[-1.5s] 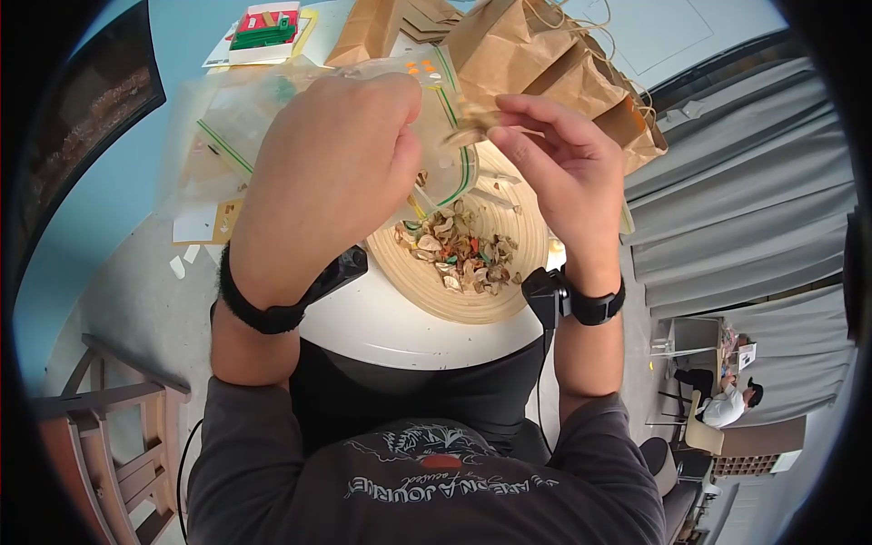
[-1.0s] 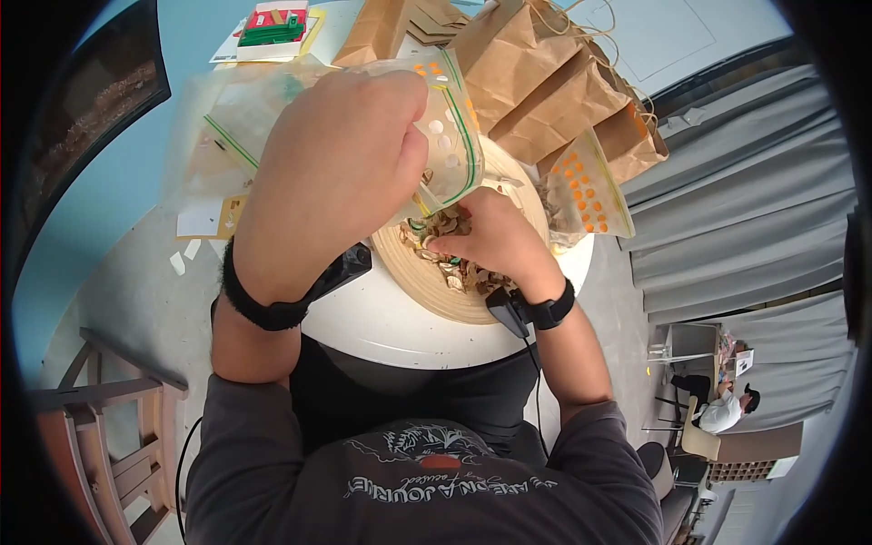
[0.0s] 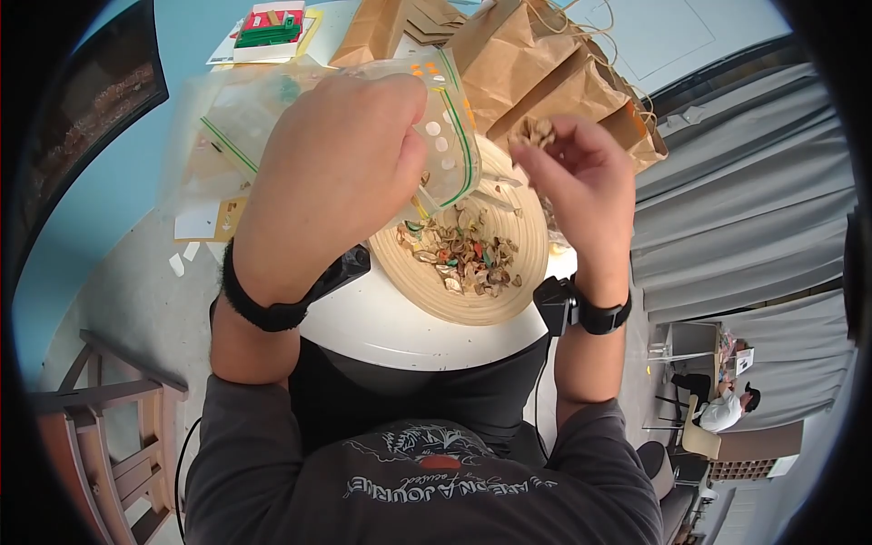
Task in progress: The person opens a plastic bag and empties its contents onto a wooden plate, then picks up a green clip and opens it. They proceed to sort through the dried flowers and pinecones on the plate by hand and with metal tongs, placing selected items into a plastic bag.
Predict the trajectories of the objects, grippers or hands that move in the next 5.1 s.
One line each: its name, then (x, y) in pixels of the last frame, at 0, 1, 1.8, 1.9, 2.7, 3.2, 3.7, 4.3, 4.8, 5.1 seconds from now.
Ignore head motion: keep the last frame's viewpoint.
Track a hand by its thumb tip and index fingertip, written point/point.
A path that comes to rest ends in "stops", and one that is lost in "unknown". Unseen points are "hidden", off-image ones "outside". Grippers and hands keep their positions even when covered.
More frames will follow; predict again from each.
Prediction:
clear zip bag with orange dots: (443, 136) (409, 133) (410, 135) (413, 135) (436, 137) stops
handful of dried flower pieces: (533, 134) (390, 169) (391, 174) (392, 176) hidden hidden hidden hidden hidden hidden
left hand: (399, 124)/(402, 117) (349, 112)/(349, 102) (351, 120)/(351, 110) (356, 117)/(358, 109) (396, 118)/(398, 113) (394, 116)/(396, 108) unknown
right hand: (511, 153)/(522, 139) (417, 225)/(410, 183) (430, 215)/(423, 187) (446, 217)/(442, 189) (472, 218)/(466, 196) (456, 201)/(462, 193) (470, 217)/(454, 199) (472, 231)/(471, 217) (497, 184)/(504, 170) (494, 131)/(495, 114)

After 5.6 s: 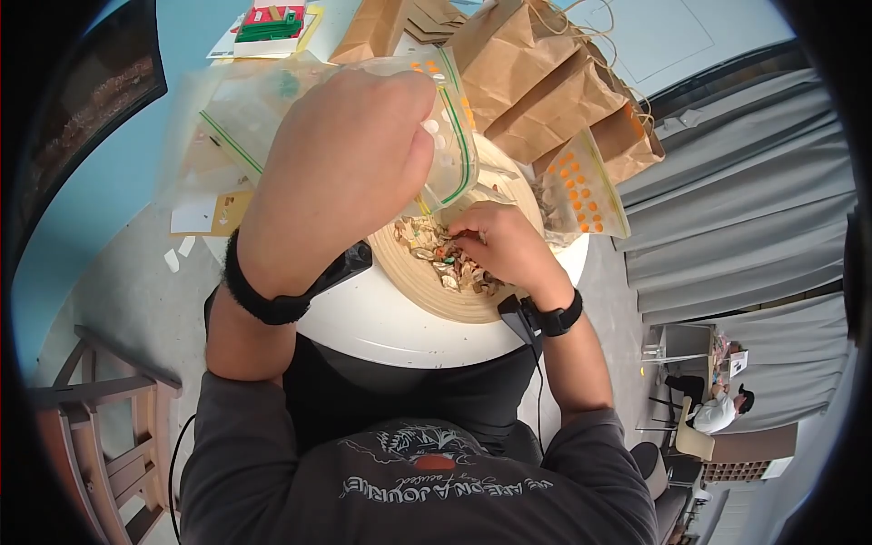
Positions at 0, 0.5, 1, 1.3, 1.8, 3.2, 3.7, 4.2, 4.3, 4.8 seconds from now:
right hand: (462, 240)/(455, 230) (517, 143)/(516, 145) (460, 284)/(429, 242) (448, 275)/(427, 257) (465, 267)/(459, 260) (475, 260)/(468, 244) (483, 252)/(478, 237) (516, 135)/(520, 112) (501, 137)/(503, 109) (499, 263)/(473, 244)

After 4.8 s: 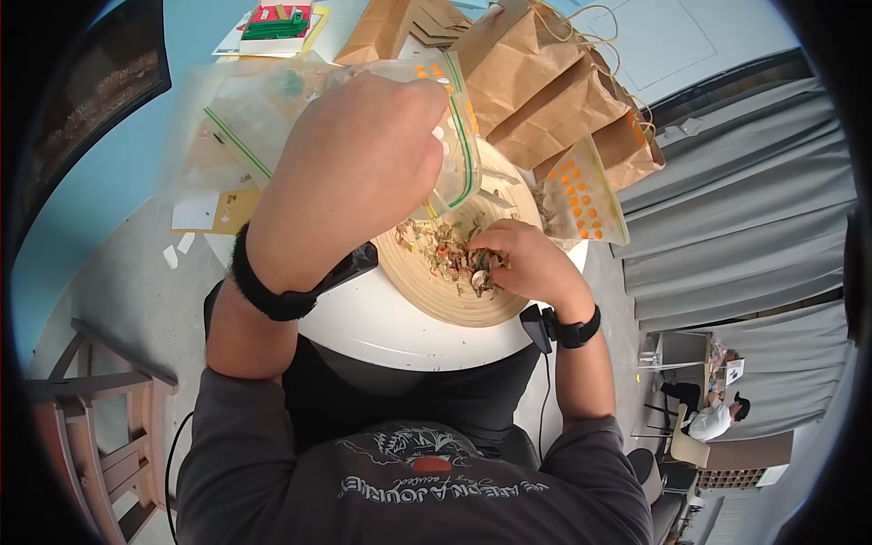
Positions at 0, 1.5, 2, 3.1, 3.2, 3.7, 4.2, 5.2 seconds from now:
clear zip bag with orange dots: (452, 143) (452, 142) (450, 142) (447, 139) (453, 148) (476, 163) (448, 153) (616, 361)
left hand: (414, 129)/(415, 122) (414, 127)/(414, 120) (413, 128)/(415, 119) (409, 122)/(409, 115) (417, 129)/(418, 118) (471, 194)/(445, 186) (432, 174)/(399, 176) (666, 345)/(687, 287)
right hand: (499, 267)/(473, 248) (479, 288)/(480, 267) (484, 279)/(483, 266) (535, 251)/(533, 258) (538, 267)/(535, 286) (537, 296)/(533, 324) (545, 297)/(539, 326) (639, 312)/(633, 299)

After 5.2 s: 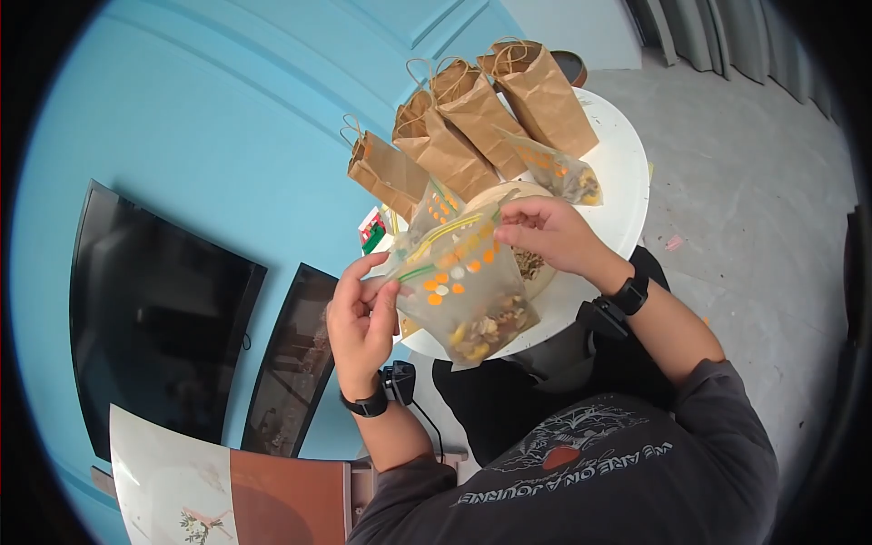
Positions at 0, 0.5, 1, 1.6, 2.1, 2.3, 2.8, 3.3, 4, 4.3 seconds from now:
clear zip bag with orange dots: (466, 286) (451, 275) (436, 272) (438, 274) (407, 297) (394, 311) (386, 322) (394, 314) (404, 302) (365, 302)
left hand: (392, 283)/(383, 258) (391, 304)/(392, 300) (397, 304)/(388, 300) (419, 289)/(413, 281) (396, 304)/(391, 299) (384, 313)/(380, 309) (376, 320)/(373, 315) (373, 326)/(368, 327) (366, 310)/(348, 333) (339, 288)/(335, 319)
right hand: (495, 233)/(493, 228) (479, 235)/(482, 231) (450, 242)/(455, 238) (448, 255)/(450, 247) (406, 287)/(407, 279) (394, 304)/(398, 295) (379, 313)/(389, 307) (390, 297)/(402, 292) (458, 185)/(467, 177) (527, 142)/(535, 136)

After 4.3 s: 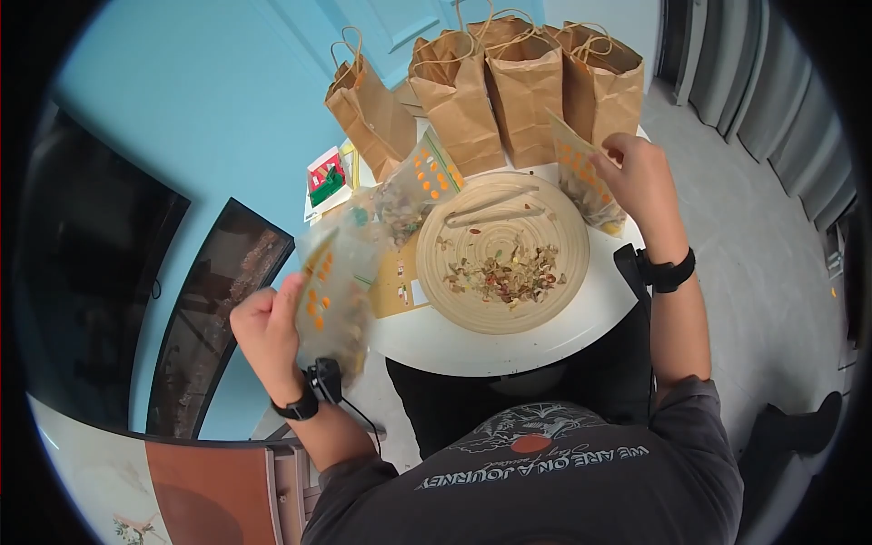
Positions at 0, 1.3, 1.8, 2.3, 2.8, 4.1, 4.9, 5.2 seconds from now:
clear zip bag with orange dots: (335, 302) (370, 243) stops
clear zip bag with orange dots: (589, 177) (599, 222) (482, 327) (481, 327) (480, 328) (528, 275) (551, 230) (549, 241)
dried flower mix with yellow pieces: hidden hidden hidden hidden hidden (522, 305) (604, 257) (571, 254)
left hand: (298, 274)/(286, 317) (485, 266)/(488, 283) (454, 282)/(468, 307) (432, 283)/(455, 302) (440, 296)/(448, 318) (402, 278)/(422, 310) (467, 228)/(469, 234) (486, 240)/(488, 244)
right hand: (599, 155)/(607, 151) (590, 187)/(607, 200) (465, 314)/(480, 318) (458, 308)/(470, 325) (459, 322)/(469, 340) (544, 388)/(519, 300) (604, 280)/(610, 205) (592, 258)/(593, 211)

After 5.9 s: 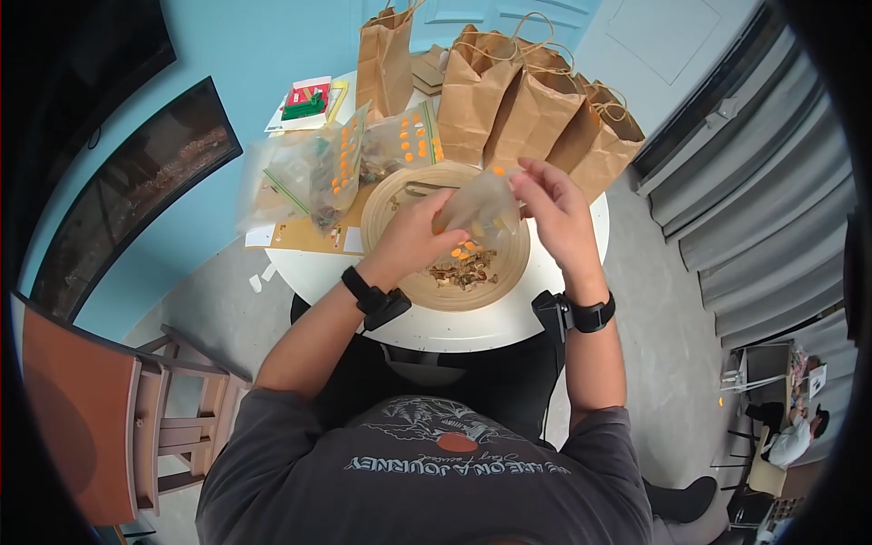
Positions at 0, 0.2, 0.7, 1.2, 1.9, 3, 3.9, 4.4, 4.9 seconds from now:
clear zip bag with orange dots: (480, 214) (484, 214) (481, 211) (485, 182) (442, 138) (490, 176) (499, 275) (474, 303) (464, 319)
left hand: (468, 238)/(464, 195) (451, 224)/(452, 210) (476, 251)/(458, 168) (456, 224)/(441, 172) (411, 176)/(421, 187) (426, 187)/(418, 160) (441, 226)/(440, 223) (465, 277)/(462, 272) (474, 293)/(473, 286)
right hand: (512, 187)/(517, 169) (543, 190)/(550, 164) (501, 176)/(507, 181) (513, 140)/(521, 157) (509, 162)/(508, 155) (549, 223)/(553, 198) (548, 237)/(553, 237) (513, 284)/(521, 269) (491, 297)/(500, 296)

